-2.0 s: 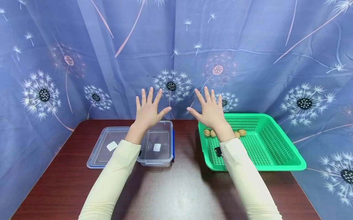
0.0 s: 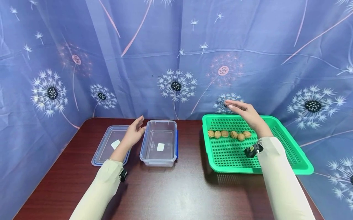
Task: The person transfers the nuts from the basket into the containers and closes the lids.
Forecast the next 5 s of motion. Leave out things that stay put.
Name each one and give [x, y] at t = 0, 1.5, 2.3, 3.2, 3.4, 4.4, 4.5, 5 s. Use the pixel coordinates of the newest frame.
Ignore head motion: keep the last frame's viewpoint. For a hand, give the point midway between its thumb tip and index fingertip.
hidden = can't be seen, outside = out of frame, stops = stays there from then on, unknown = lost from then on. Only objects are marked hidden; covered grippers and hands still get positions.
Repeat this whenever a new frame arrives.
light brown walnut: [247, 134] [247, 134] [247, 134] [247, 132] [247, 130] [243, 117] [241, 116] [233, 107]
left hand: [146, 122] [146, 136] stops
right hand: [230, 104] [252, 125] [251, 132] [251, 131] [251, 130] [247, 117] [246, 115] [237, 106]

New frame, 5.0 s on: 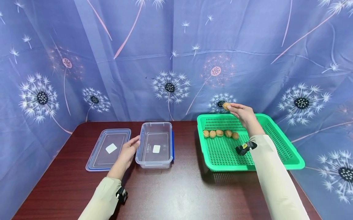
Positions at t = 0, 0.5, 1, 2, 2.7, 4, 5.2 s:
light brown walnut: [226, 106] [213, 102] [193, 103] [160, 122] [147, 143] [144, 158] [145, 159]
right hand: [230, 105] [217, 101] [198, 102] [164, 121] [150, 142] [146, 157] [148, 138]

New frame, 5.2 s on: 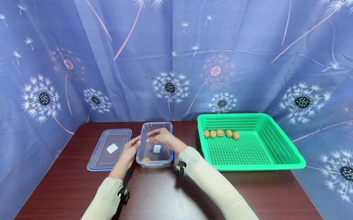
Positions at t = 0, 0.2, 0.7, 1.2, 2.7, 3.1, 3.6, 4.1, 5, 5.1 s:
right hand: [149, 138] [151, 130] [163, 112] [181, 104] [229, 116] [235, 124] [239, 133] [239, 133] [240, 131] [240, 130]

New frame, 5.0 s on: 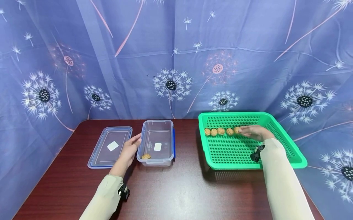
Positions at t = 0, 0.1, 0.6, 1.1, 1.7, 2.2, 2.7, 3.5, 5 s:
light brown walnut: [237, 130] [237, 129] [230, 123] [222, 118] [212, 111] [201, 106] [186, 104] [164, 113] [147, 148]
right hand: [241, 130] [241, 129] [234, 122] [227, 117] [216, 110] [206, 106] [191, 103] [168, 113] [149, 147]

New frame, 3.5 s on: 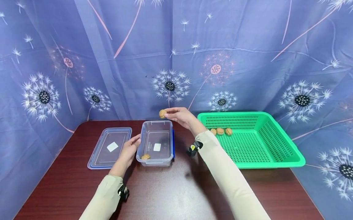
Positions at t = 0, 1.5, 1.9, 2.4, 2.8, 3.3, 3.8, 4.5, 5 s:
light brown walnut: [163, 114] [146, 148] stops
right hand: [166, 113] [148, 147] [149, 146] [150, 128] [160, 113] [181, 104] [204, 105] [230, 120] [232, 129]

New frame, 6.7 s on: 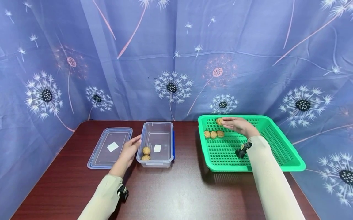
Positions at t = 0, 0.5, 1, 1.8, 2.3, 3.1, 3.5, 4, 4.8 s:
light brown walnut: [220, 122] [210, 111] [195, 104] [166, 112] [154, 126] [148, 141] [148, 143] stops
right hand: [225, 121] [214, 111] [199, 103] [170, 110] [157, 125] [150, 140] [151, 142] [153, 139] [164, 113]

